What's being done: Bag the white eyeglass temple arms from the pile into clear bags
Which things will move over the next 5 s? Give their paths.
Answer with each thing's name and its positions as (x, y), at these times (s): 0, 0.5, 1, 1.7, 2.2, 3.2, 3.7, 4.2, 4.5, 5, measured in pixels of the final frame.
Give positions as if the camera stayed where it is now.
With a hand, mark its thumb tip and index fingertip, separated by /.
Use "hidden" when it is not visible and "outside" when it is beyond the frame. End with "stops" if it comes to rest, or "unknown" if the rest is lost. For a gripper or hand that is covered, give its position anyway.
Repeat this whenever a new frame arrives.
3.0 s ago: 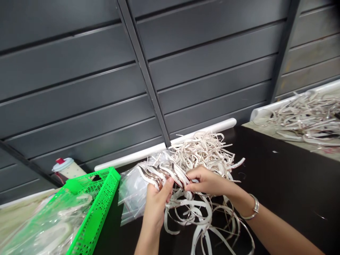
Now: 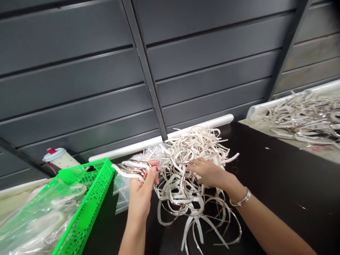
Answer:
bundle of white and gold temple arms: (134, 169) (129, 172) (127, 171) (129, 170) (141, 168) (168, 175) (163, 186) (159, 172) (158, 172) (116, 177)
single white and gold temple arm: hidden hidden hidden hidden (192, 166) (186, 181) hidden hidden hidden hidden
left hand: (154, 167)/(156, 163) (150, 168)/(152, 163) (150, 168)/(153, 164) (152, 168)/(153, 164) (160, 168)/(165, 166) (186, 187)/(187, 188) (164, 169)/(165, 165) (177, 176)/(173, 166) (181, 179)/(178, 166) (141, 169)/(143, 164)
right hand: (199, 177)/(186, 170) (193, 157)/(188, 157) unknown

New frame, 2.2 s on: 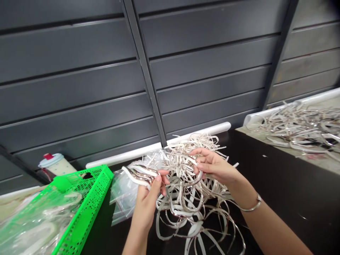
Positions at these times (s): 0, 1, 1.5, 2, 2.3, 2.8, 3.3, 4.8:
bundle of white and gold temple arms: (142, 175) (169, 182) (164, 194) (159, 179) (159, 179) (117, 184) (111, 185) (110, 189)
single white and gold temple arm: (192, 174) (187, 189) hidden hidden hidden hidden hidden hidden
left hand: (161, 175)/(166, 173) (186, 195)/(187, 196) (165, 176)/(166, 172) (177, 183)/(174, 173) (182, 186)/(179, 173) (143, 176)/(144, 171) (135, 176)/(137, 170) (140, 185)/(142, 176)
right hand: (196, 167)/(189, 158) (179, 193)/(172, 177) (187, 167)/(181, 165) (178, 186)/(181, 185) (179, 182)/(184, 188) (184, 145)/(186, 140) (179, 142)/(179, 141) (199, 162)/(196, 160)

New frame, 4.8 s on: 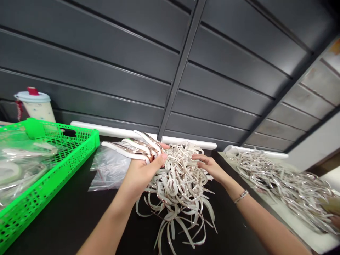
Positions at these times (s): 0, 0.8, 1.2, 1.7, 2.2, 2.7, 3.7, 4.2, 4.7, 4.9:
bundle of white and gold temple arms: (136, 148) (151, 153) (159, 154) (177, 170) (179, 174) (166, 165) (144, 145) (145, 141) (145, 136) (143, 141)
single white and gold temple arm: hidden (192, 175) (204, 171) (188, 168) (191, 176) (195, 183) hidden hidden hidden hidden
tangled clump of white temple arms: hidden hidden hidden hidden hidden hidden hidden hidden (197, 132) (197, 140)
left hand: (167, 154)/(167, 149) (176, 158)/(178, 155) (181, 161)/(185, 162) (206, 185)/(201, 185) (206, 184)/(202, 189) (189, 169)/(190, 175) (167, 143)/(167, 141) unknown
right hand: (196, 162)/(192, 159) (192, 174)/(190, 175) (208, 188)/(204, 187) (192, 193)/(192, 184) unknown

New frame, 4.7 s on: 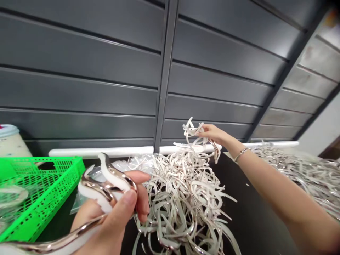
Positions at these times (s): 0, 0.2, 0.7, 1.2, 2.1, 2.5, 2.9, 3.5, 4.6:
bundle of white and gold temple arms: (101, 198) (94, 212) (94, 219) (99, 214) (100, 204) (139, 188) (160, 185) (180, 203) (238, 177)
tangled clump of white temple arms: (198, 140) (199, 151) (188, 172) hidden hidden hidden hidden hidden hidden
single white and gold temple arm: hidden hidden hidden hidden (196, 175) (209, 168) (184, 180) hidden hidden
left hand: (136, 185)/(146, 177) (140, 191)/(149, 180) (146, 193)/(152, 190) (144, 190)/(151, 187) (140, 185)/(153, 182) (177, 187)/(178, 177) (186, 189)/(184, 182) (191, 185)/(190, 176) (184, 198)/(182, 188)
right hand: (195, 137)/(196, 133) (193, 143)/(193, 142) (192, 160)/(186, 156) (202, 180)/(199, 183) (202, 180)/(204, 186) (219, 188)/(213, 190) (192, 193)/(188, 196) (188, 194)/(183, 201) (239, 181)/(234, 190)

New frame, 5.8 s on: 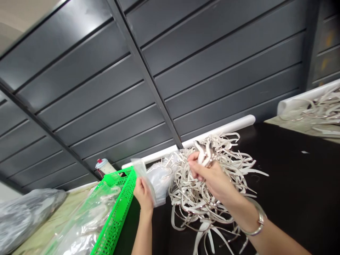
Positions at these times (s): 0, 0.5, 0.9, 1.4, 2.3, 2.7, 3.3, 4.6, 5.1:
bundle of white and gold temple arms: (206, 154) (185, 164) (183, 168) (185, 167) (182, 169) (202, 153) (184, 185) hidden hidden
clear zip bag: (145, 180) (167, 164) (166, 168) (172, 176) (179, 187) (178, 174) (174, 194) (173, 175) (189, 185)
left hand: (145, 177)/(150, 184) (168, 172)/(171, 182) (168, 171)/(171, 182) (169, 172)/(170, 183) (181, 178)/(182, 187) (167, 177)/(168, 171) (168, 172)/(170, 175) (180, 179)/(186, 178) (211, 202)/(216, 210)
right hand: (187, 164)/(188, 165) (174, 183)/(177, 182) (174, 180)/(178, 185) (177, 180)/(187, 184) (181, 188)/(188, 187) (193, 162)/(204, 165) (185, 199)/(196, 201) (168, 172)/(168, 181) unknown

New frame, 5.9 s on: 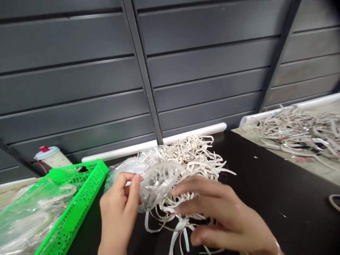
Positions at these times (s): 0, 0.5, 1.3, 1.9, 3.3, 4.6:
bundle of white and gold temple arms: (159, 184) (153, 196) (174, 174) (177, 184) (161, 189) hidden
clear zip bag: (159, 184) (145, 186) (174, 172) (176, 180) (154, 183) (50, 223)
left hand: (141, 177)/(141, 184) (107, 179)/(110, 185) (156, 171)/(155, 178) (166, 172)/(167, 175) (155, 182)/(158, 185) (116, 193)/(115, 182)
right hand: (183, 232)/(172, 209) (163, 191)/(162, 160) (189, 176)/(198, 184) (182, 167)/(180, 169) unknown

